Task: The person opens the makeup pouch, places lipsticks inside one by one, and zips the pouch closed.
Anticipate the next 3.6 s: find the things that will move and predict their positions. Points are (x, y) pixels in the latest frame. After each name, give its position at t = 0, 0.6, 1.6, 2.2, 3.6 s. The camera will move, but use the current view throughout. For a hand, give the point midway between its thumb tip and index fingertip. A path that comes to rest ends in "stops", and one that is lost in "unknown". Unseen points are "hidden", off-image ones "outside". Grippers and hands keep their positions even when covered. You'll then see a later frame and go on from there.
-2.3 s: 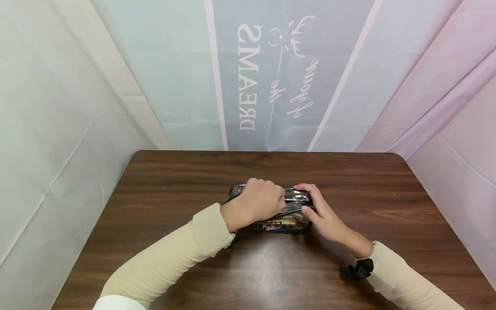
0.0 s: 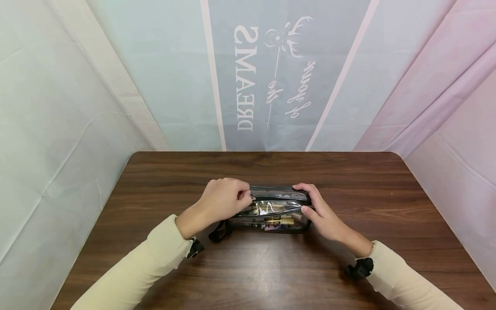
left hand: (244, 198) (223, 198) (220, 211) (228, 214) (217, 182)
right hand: (301, 197) (301, 198) (302, 200) (302, 197) (318, 163)

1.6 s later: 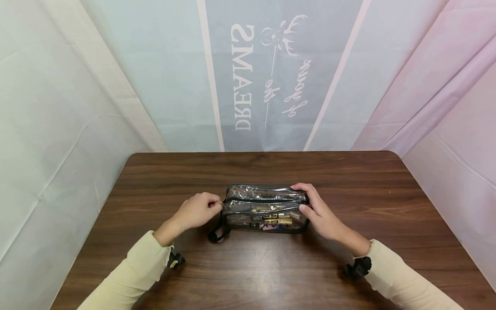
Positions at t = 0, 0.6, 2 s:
left hand: (217, 209) (225, 213) (215, 180)
right hand: (299, 197) (299, 195) (315, 160)

